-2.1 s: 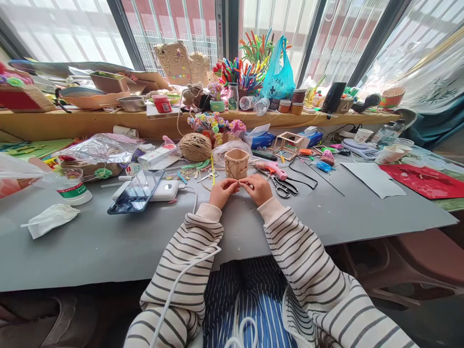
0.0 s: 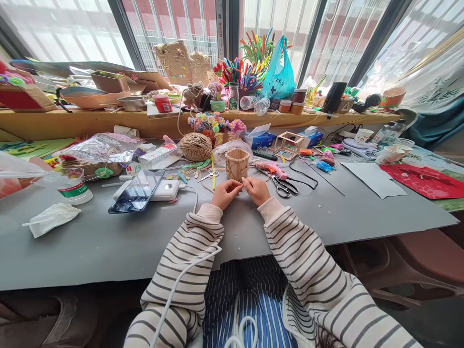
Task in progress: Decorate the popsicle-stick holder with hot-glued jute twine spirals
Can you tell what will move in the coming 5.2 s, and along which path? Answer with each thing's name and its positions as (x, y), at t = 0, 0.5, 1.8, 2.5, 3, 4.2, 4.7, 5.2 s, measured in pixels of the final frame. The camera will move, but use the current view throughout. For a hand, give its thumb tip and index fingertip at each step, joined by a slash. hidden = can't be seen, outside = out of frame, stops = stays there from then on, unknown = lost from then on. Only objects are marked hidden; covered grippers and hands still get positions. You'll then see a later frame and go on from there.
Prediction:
left hand: (244, 187)/(242, 188) (243, 187)/(242, 188) (241, 183)/(240, 180) (237, 183)/(238, 184) (232, 179)/(231, 200) (236, 182)/(236, 187) (236, 179)/(236, 184) (242, 184)/(240, 181)
right hand: (242, 179)/(247, 191) (246, 176)/(245, 182) (242, 180)/(240, 181) (240, 181)/(239, 184) (241, 182)/(239, 176) (237, 186)/(236, 189) (237, 183)/(236, 187) (240, 176)/(240, 181)

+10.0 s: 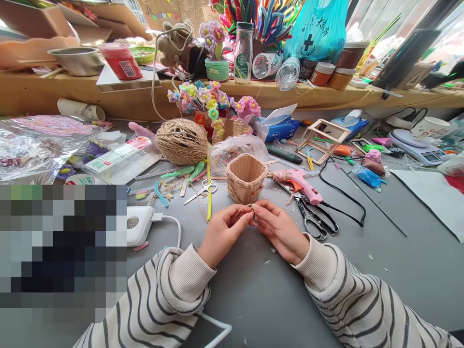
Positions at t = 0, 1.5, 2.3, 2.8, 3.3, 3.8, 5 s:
left hand: (254, 215)/(256, 216) (251, 217)/(253, 220) (246, 220)/(255, 212) (252, 225)/(253, 210) (248, 224)/(253, 221) (247, 221)/(251, 220) (247, 218)/(249, 214)
right hand: (256, 206)/(255, 211) (257, 214)/(251, 214) (257, 220)/(256, 221) (257, 214)/(256, 217) (255, 215)/(254, 218) (253, 216)/(253, 219) (253, 211)/(252, 217)

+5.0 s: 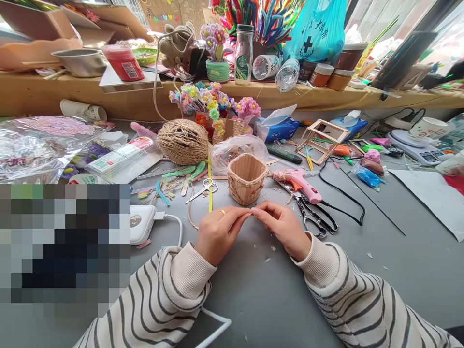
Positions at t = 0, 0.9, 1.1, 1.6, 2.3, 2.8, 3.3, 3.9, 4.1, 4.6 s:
left hand: (247, 217)/(250, 213) (248, 211)/(250, 213) (248, 210)/(251, 213) (247, 209)/(251, 211) (252, 217)/(258, 224) (254, 217)/(252, 226) (253, 215)/(255, 224) (254, 217)/(256, 224) (254, 217)/(255, 225) (252, 216)/(258, 221)
right hand: (253, 210)/(252, 216) (254, 209)/(252, 211) (254, 209)/(252, 212) (254, 212)/(251, 214) (257, 219)/(248, 211) (254, 225)/(248, 210) (257, 220)/(249, 212) (257, 222)/(250, 213) (255, 222)/(249, 213) (260, 221)/(253, 212)

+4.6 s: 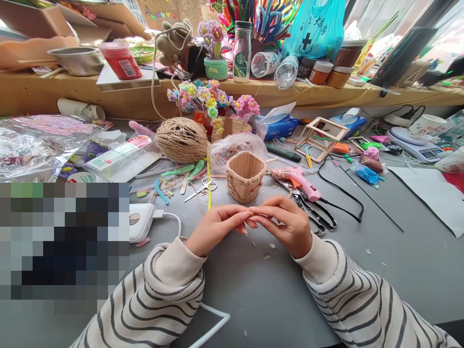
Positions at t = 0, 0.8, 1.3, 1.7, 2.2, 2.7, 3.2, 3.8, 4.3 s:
left hand: (251, 214)/(257, 219) (253, 216)/(254, 221) (251, 214)/(251, 216) (250, 214)/(251, 216) (247, 216)/(248, 217) (246, 211)/(250, 209) (245, 212)/(250, 209) (249, 213)/(250, 217) (250, 213)/(251, 218)
right hand: (259, 218)/(252, 210) (256, 220)/(249, 212) (254, 215)/(250, 210) (255, 215)/(249, 210) (255, 215)/(252, 214) (254, 211)/(254, 214) stops

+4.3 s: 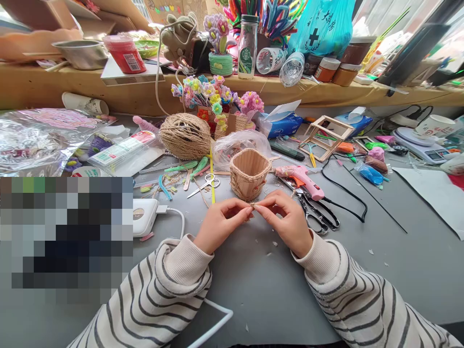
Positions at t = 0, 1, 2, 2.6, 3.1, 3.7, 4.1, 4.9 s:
short piece of jute twine: (253, 205) (257, 215) (255, 208) (254, 206) (254, 209) (256, 207) stops
left hand: (254, 210)/(254, 215) (258, 219)/(257, 225) (253, 211)/(255, 210) (253, 209)/(253, 209) (253, 211)/(255, 212) (256, 212)/(259, 204) (256, 210)/(256, 206) (255, 208)/(255, 206)
right hand: (258, 208)/(256, 210) (257, 216)/(261, 219) (254, 207)/(261, 214) (260, 207)/(262, 206) (261, 212)/(255, 210) stops

